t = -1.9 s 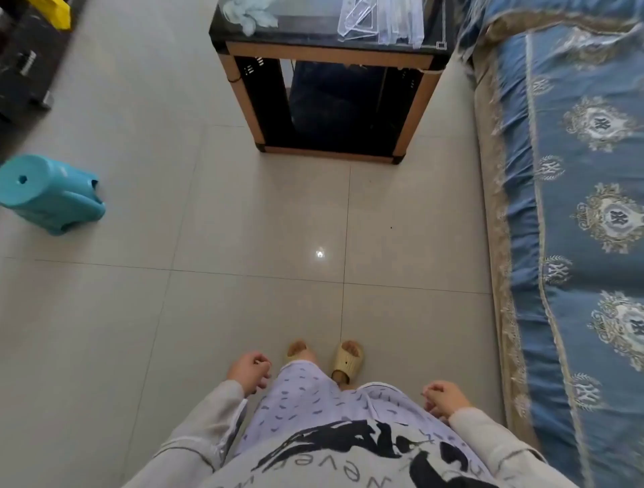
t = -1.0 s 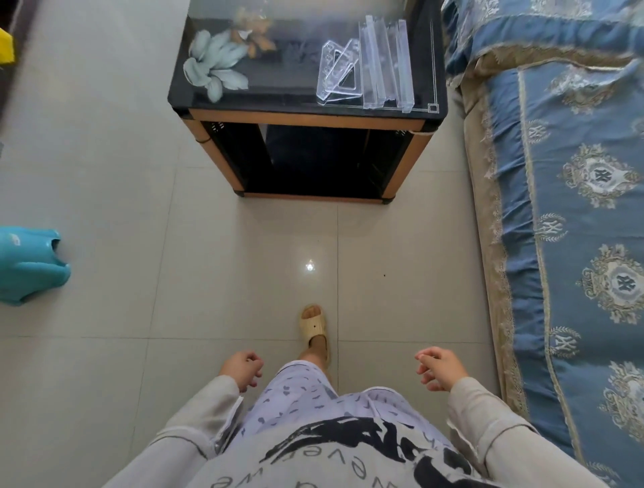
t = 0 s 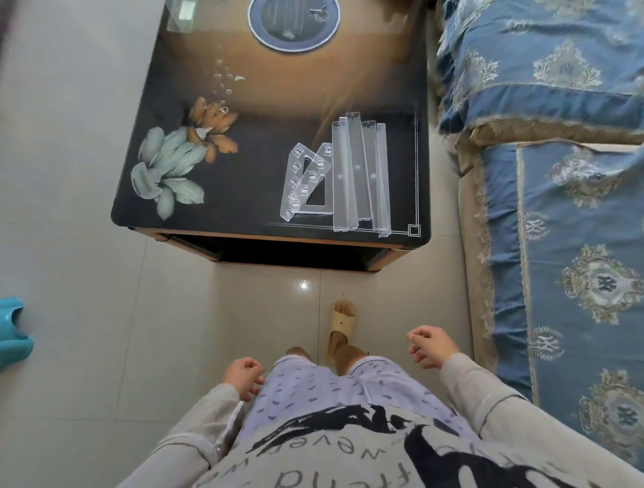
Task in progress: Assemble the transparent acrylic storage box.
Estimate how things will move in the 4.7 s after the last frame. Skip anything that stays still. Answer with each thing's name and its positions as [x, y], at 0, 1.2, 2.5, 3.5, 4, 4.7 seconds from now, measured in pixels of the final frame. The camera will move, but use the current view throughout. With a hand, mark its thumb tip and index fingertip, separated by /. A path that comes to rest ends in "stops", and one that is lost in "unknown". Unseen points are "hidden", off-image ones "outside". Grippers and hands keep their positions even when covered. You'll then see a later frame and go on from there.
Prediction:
clear triangular acrylic side panel: [306, 184] [306, 184] [309, 171] [308, 187] [263, 174] [231, 172]
long clear acrylic shelf strip: [340, 177] [340, 177] [340, 177] [338, 173] [332, 175] [324, 179]
left hand: [255, 372]/[260, 375] [291, 206]/[296, 207] [298, 181]/[296, 190] [295, 181]/[293, 192] [250, 171]/[255, 179] [217, 169]/[220, 177]
right hand: [412, 337]/[409, 338] [348, 253]/[340, 250] [333, 194]/[325, 194] [333, 190]/[334, 193] [329, 188]/[330, 197] [311, 167]/[325, 155]

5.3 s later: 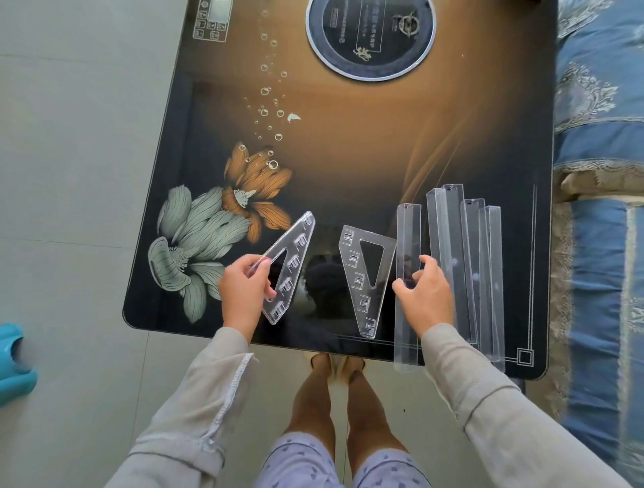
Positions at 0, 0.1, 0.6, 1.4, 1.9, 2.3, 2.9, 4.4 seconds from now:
clear triangular acrylic side panel: [287, 266] [287, 268] [288, 288] [325, 254] [273, 232] [270, 242] [279, 246] [272, 247]
long clear acrylic shelf strip: [408, 285] [408, 281] [375, 281] [363, 281] [382, 307] [372, 312] [366, 312] [360, 315]
left hand: [266, 261]/[275, 266] [267, 257]/[272, 263] [287, 258]/[283, 264] [321, 274]/[325, 284] [279, 266]/[285, 273] [273, 277]/[279, 284] [275, 281]/[279, 289] [268, 280]/[274, 290]
right hand: [400, 278]/[421, 255] [399, 277]/[417, 254] [351, 278]/[359, 256] [337, 263]/[341, 253] [336, 298]/[340, 270] [323, 309]/[321, 281] [321, 311]/[318, 283] [314, 316]/[312, 288]

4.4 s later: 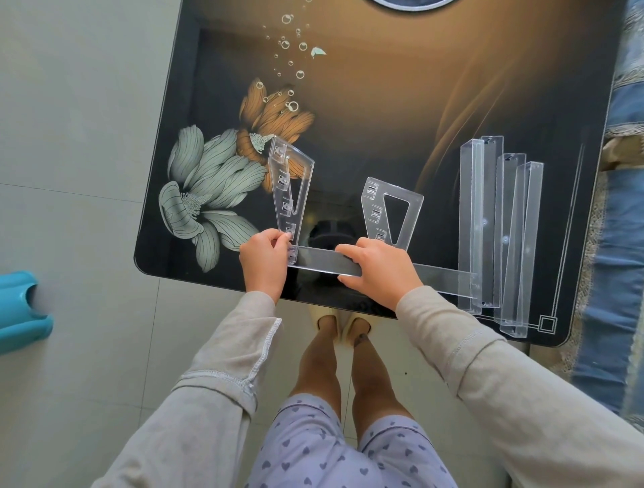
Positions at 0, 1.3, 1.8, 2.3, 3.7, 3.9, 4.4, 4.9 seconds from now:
clear triangular acrylic side panel: [291, 195] [290, 196] [289, 199] [284, 200] [293, 203] [295, 199] [272, 201] [260, 195]
clear triangular acrylic side panel: [388, 218] [388, 218] [388, 218] [388, 218] [388, 218] [388, 218] [391, 231] [430, 204]
long clear acrylic shelf strip: [383, 271] [382, 268] [385, 274] [379, 270] [379, 276] [378, 276] [351, 273] [343, 264]
left hand: [285, 230]/[291, 241] [282, 233]/[288, 247] [286, 246]/[283, 238] [276, 244]/[279, 240] [290, 256]/[288, 267] [289, 255]/[288, 266] [273, 256]/[269, 266] [263, 252]/[260, 265]
right hand: [333, 270]/[331, 241] [332, 269]/[330, 241] [338, 275]/[335, 249] [331, 273]/[326, 247] [336, 275]/[335, 251] [332, 275]/[337, 248] [406, 223]/[420, 228] [449, 199]/[451, 191]

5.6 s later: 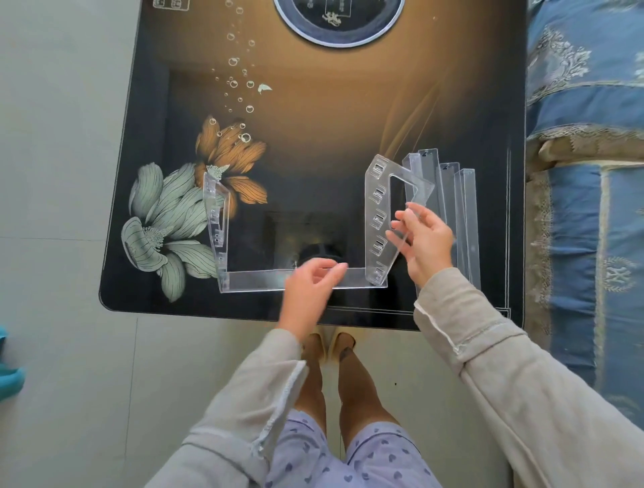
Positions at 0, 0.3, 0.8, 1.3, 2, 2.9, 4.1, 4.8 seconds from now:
clear triangular acrylic side panel: [391, 213] [389, 201] [413, 199] [434, 220] [395, 224] [396, 223] [403, 226] [403, 226]
long clear acrylic shelf strip: [302, 279] [302, 279] [302, 279] [304, 280] [308, 277] [305, 279] [309, 279] [318, 277]
long clear acrylic shelf strip: [418, 226] [418, 226] [418, 226] [418, 226] [418, 226] [418, 226] [418, 230] [441, 230]
left hand: [343, 266]/[342, 267] [381, 265]/[385, 262] [386, 259]/[385, 246] [371, 291]/[367, 256] [369, 286]/[368, 258] [365, 291]/[367, 269] [374, 294]/[375, 272] [377, 257]/[369, 236]
right hand: [405, 211]/[404, 204] [401, 209]/[394, 204] [390, 220]/[394, 213] [424, 238]/[419, 226] [396, 235]/[390, 246] [394, 238]/[393, 251] [416, 242]/[431, 238] [452, 238]/[438, 249]

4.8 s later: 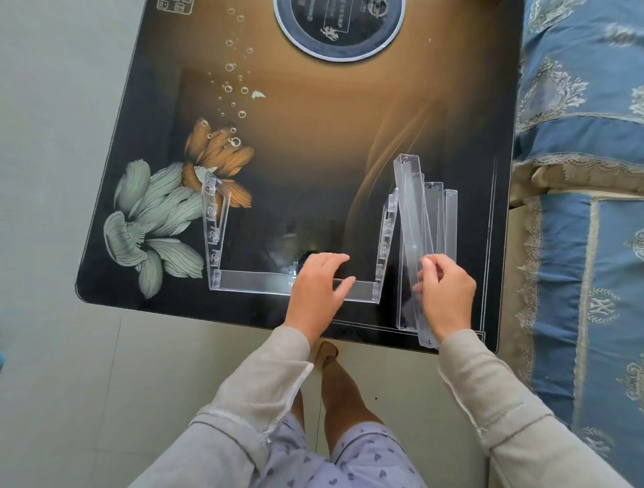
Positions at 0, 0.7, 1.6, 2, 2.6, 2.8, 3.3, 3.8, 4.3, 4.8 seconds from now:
long clear acrylic shelf strip: [419, 250] [293, 268] [298, 253] [297, 258] [298, 264] stops
left hand: [352, 271]/[347, 249] [244, 239]/[243, 237] [203, 255]/[215, 246] [189, 252]/[209, 245] [200, 257]/[206, 244] [206, 255]/[207, 246] [217, 250]/[214, 250] stops
right hand: [428, 258]/[414, 268] [248, 267]/[268, 231] [257, 262]/[255, 237] [255, 267]/[254, 242] [256, 268]/[256, 244] [258, 268]/[257, 244] [265, 266]/[263, 239] [383, 269]/[381, 272] [385, 264]/[382, 268] [402, 238]/[410, 242]

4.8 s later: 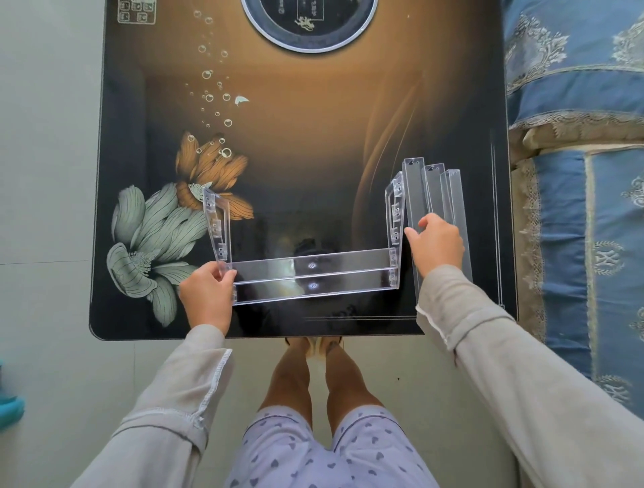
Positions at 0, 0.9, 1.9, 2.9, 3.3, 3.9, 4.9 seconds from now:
long clear acrylic shelf strip: [419, 233] [391, 210] [315, 243] [312, 244] stops
left hand: [231, 266]/[227, 267] [214, 258]/[215, 252] [202, 255]/[210, 244] [220, 244]/[221, 245] stops
right hand: [412, 226]/[420, 228] [374, 218]/[377, 223] [298, 257]/[280, 228] [303, 253]/[281, 225] [327, 248]/[324, 229] [401, 233]/[399, 228] [396, 227]/[397, 228]

